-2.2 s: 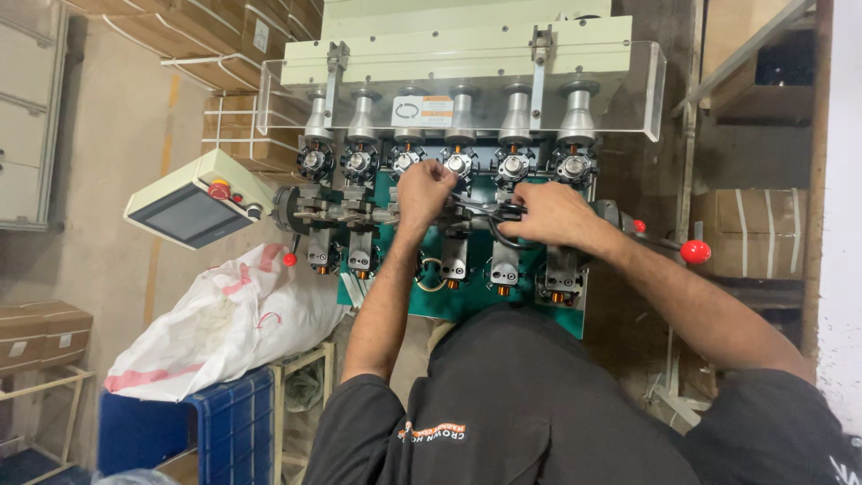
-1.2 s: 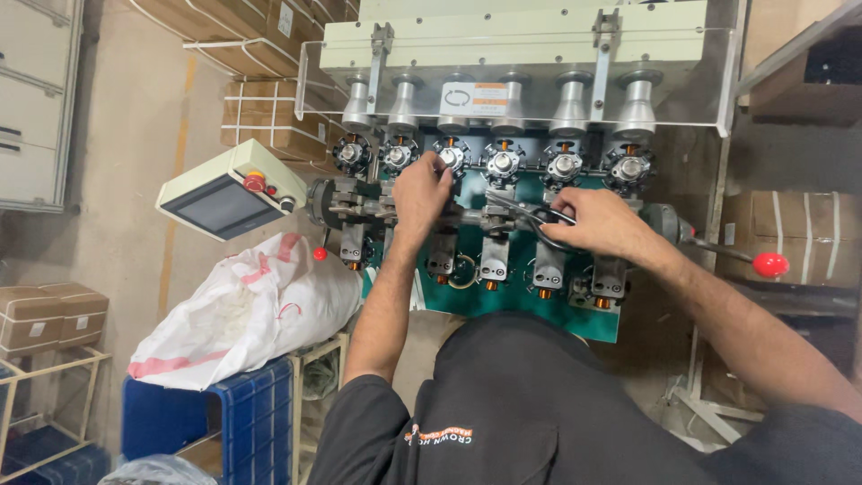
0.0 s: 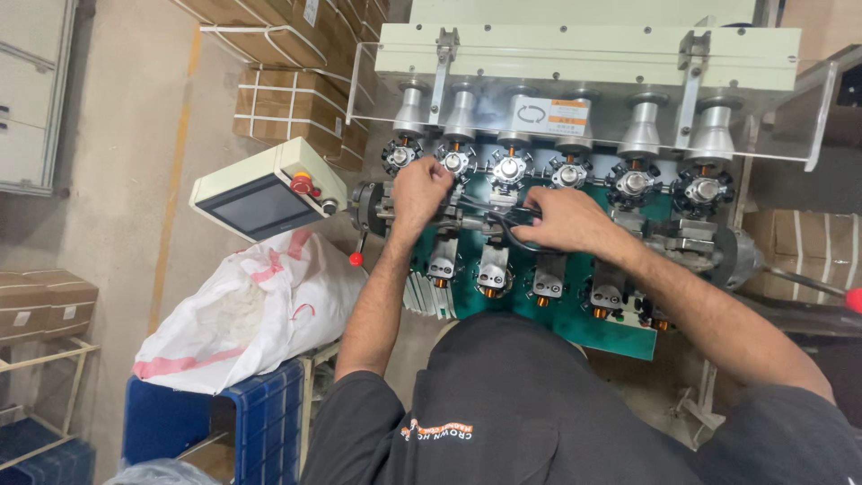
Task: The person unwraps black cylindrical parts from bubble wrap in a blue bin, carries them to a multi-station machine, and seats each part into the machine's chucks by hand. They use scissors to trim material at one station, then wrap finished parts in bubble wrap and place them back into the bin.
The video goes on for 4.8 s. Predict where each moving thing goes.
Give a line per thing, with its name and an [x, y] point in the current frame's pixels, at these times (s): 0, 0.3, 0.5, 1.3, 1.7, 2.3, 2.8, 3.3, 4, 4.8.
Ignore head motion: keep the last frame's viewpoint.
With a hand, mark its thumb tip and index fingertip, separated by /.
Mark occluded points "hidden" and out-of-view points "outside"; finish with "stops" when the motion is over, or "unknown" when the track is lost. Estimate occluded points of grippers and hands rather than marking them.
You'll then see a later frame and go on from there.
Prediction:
black-handled scissors: [506, 220] [473, 215] [488, 221] [426, 204] [426, 217] [506, 332] [574, 318] [567, 311] stops
black stator with copper coil: [396, 265] [396, 265] [396, 265] [396, 265] [396, 265] [396, 265] [396, 265] [396, 265] [405, 286] [420, 319]
left hand: [448, 175]/[441, 175] [454, 154]/[454, 152] [432, 162]/[431, 158] [400, 171]/[398, 172] [392, 161]/[392, 157] [378, 175]/[386, 169] [392, 247]/[399, 241] [376, 256]/[383, 249] [425, 282]/[417, 259] [436, 309]/[437, 305]
right hand: [522, 233]/[536, 212] [484, 225]/[502, 213] [504, 235]/[525, 225] [435, 216]/[455, 204] [440, 233]/[458, 227] [527, 352]/[525, 335] [565, 320]/[574, 316] [489, 338]/[487, 329] [422, 255]/[418, 271] [441, 305]/[440, 299]

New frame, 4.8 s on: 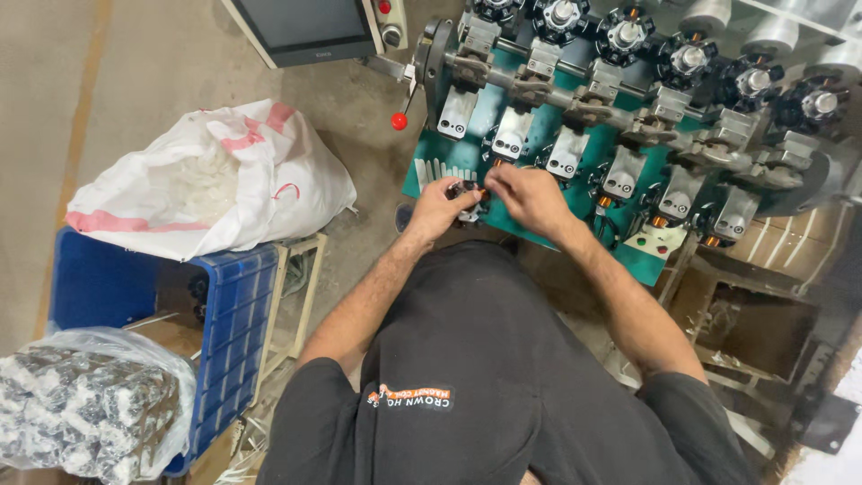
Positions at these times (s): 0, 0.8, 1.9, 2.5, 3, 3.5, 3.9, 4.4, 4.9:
black stator with copper coil: [465, 199] [464, 178] [447, 188] [479, 192] [480, 186] hidden hidden hidden hidden
black stator with copper coil: [504, 154] [504, 154] [504, 154] [504, 154] [504, 154] [495, 163] [489, 189] [475, 186] [471, 174]
left hand: [478, 194]/[476, 191] [468, 171]/[466, 162] [459, 194]/[462, 171] [482, 212]/[498, 147] [474, 148]/[479, 170] [494, 118]/[503, 132] [482, 197]/[486, 176] [478, 182]/[473, 164] [477, 171]/[474, 163]
right hand: [492, 188]/[491, 181] [495, 205]/[498, 202] [494, 194]/[499, 203] [500, 210]/[502, 190] [493, 184]/[494, 180] [523, 139]/[487, 146] [498, 171]/[494, 176] [502, 184]/[498, 177] [480, 201]/[479, 193]

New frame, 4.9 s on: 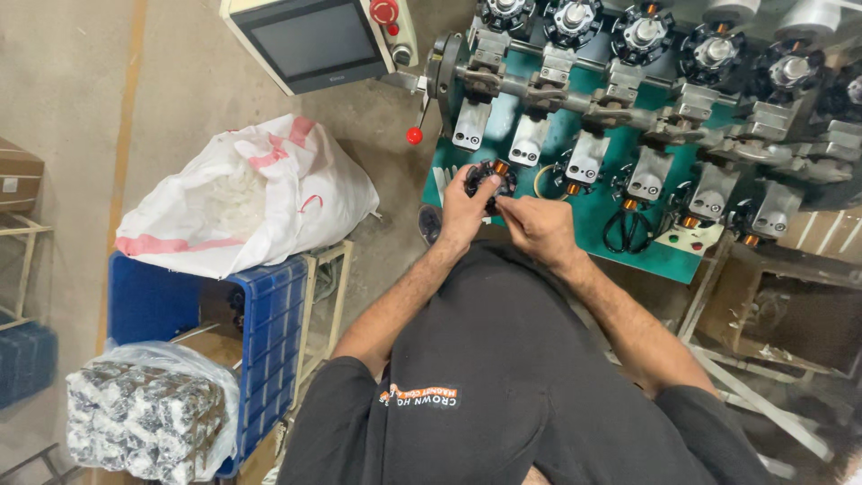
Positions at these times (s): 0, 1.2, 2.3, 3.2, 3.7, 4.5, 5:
black stator with copper coil: [490, 183] [457, 197] [520, 171] [510, 167] stops
black stator with copper coil: [578, 176] [578, 176] [578, 176] [579, 188] [545, 219] [494, 194] [477, 193]
left hand: [496, 178]/[494, 170] [472, 201]/[466, 177] [512, 138]/[516, 136] [571, 137]/[586, 137] [531, 221]/[547, 196] [476, 172]/[499, 181] [489, 190]/[486, 184]
right hand: [501, 210]/[499, 203] [506, 206]/[511, 214] [519, 157]/[526, 164] [618, 155]/[569, 166] [556, 182]/[535, 197] [518, 185]/[516, 178] [500, 217]/[502, 217]

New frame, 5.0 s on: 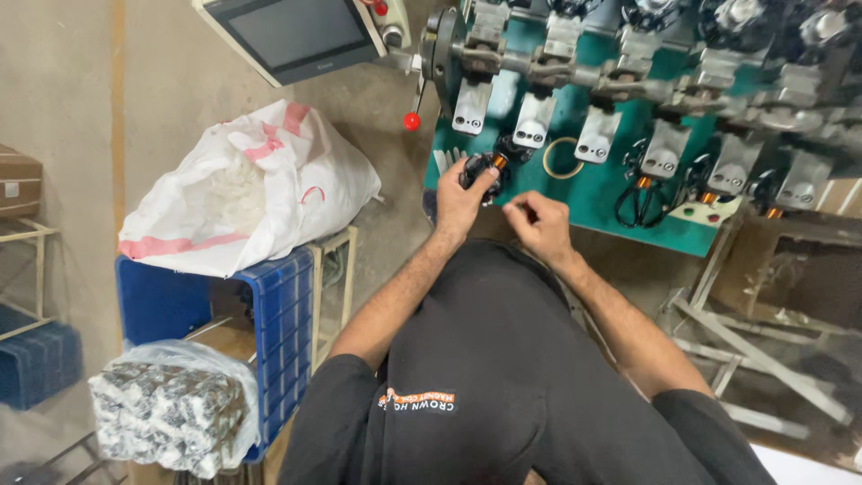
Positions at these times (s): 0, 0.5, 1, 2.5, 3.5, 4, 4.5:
black stator with copper coil: [482, 176] [438, 207] [459, 196] [515, 167] outside outside hidden
left hand: [494, 171]/[491, 165] [454, 206]/[447, 196] [482, 190]/[481, 166] [517, 156]/[510, 140] [611, 120]/[628, 135] [634, 118]/[643, 116] [649, 132]/[651, 134]
right hand: [507, 200]/[509, 199] [484, 177]/[484, 182] [515, 196]/[522, 201] [513, 144]/[511, 160] outside [658, 238]/[636, 251] [682, 150]/[633, 157]

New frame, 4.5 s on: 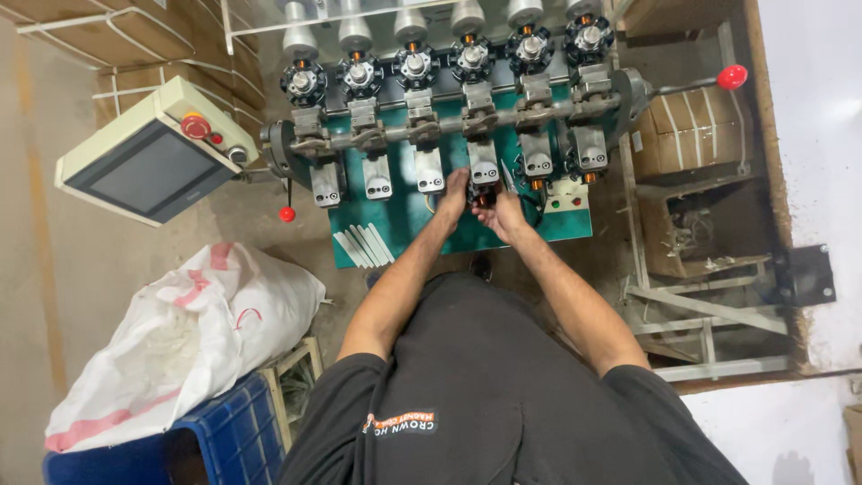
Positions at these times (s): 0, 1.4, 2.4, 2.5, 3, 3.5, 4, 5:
black stator with copper coil: [483, 193] [392, 226] [347, 269] [347, 255] [368, 236] [394, 254] [401, 222] [401, 222]
black stator with copper coil: [536, 171] [536, 171] [536, 171] [536, 171] [536, 171] [536, 171] [536, 171] [466, 232]
white tape strip: hidden hidden [353, 250] [364, 246] [372, 227] hidden hidden hidden
left hand: [472, 158]/[480, 159] [392, 220]/[391, 215] [355, 272]/[335, 249] [356, 257]/[338, 237] [377, 242]/[363, 207] [389, 239]/[394, 239] [473, 195]/[477, 198] [471, 233]/[466, 217]
right hand: [497, 161]/[471, 180] [397, 243]/[392, 236] [372, 252]/[385, 258] [382, 250]/[395, 254] [389, 235]/[382, 217] [388, 246]/[394, 239] [536, 186]/[507, 208] [470, 193]/[452, 216]

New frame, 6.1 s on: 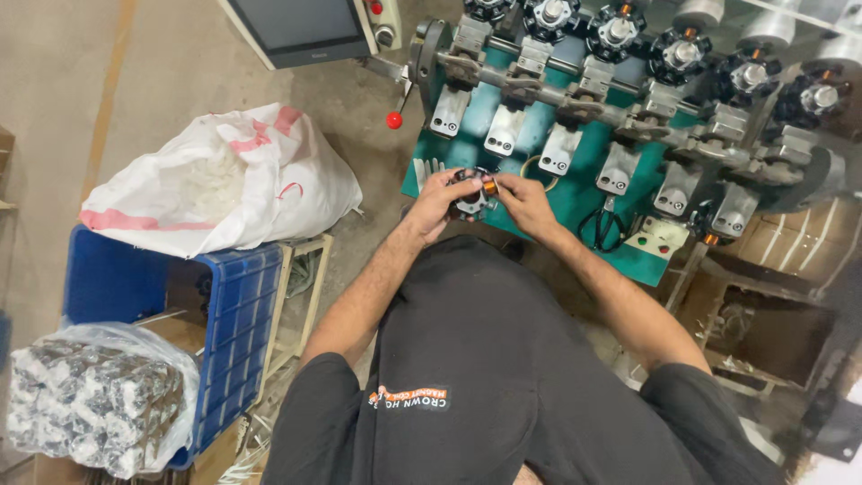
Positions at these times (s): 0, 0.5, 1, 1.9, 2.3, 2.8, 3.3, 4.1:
black stator with copper coil: [474, 191] [472, 191] [474, 169] [411, 209] [426, 183] [469, 184] [478, 194] [505, 182]
white tape strip: hidden hidden hidden [445, 183] [452, 189] [482, 184] hidden hidden
left hand: [475, 182]/[481, 179] [478, 181]/[476, 176] [475, 160]/[477, 155] [422, 209]/[418, 202] [439, 194]/[434, 168] [475, 201]/[483, 158] [478, 177]/[480, 176] [652, 229]/[650, 226]
right hand: [490, 185]/[484, 177] [490, 175]/[486, 165] [476, 185]/[475, 183] [451, 188]/[450, 194] [469, 201]/[476, 210] [489, 203]/[497, 176] [488, 187]/[487, 189] [757, 249]/[733, 241]

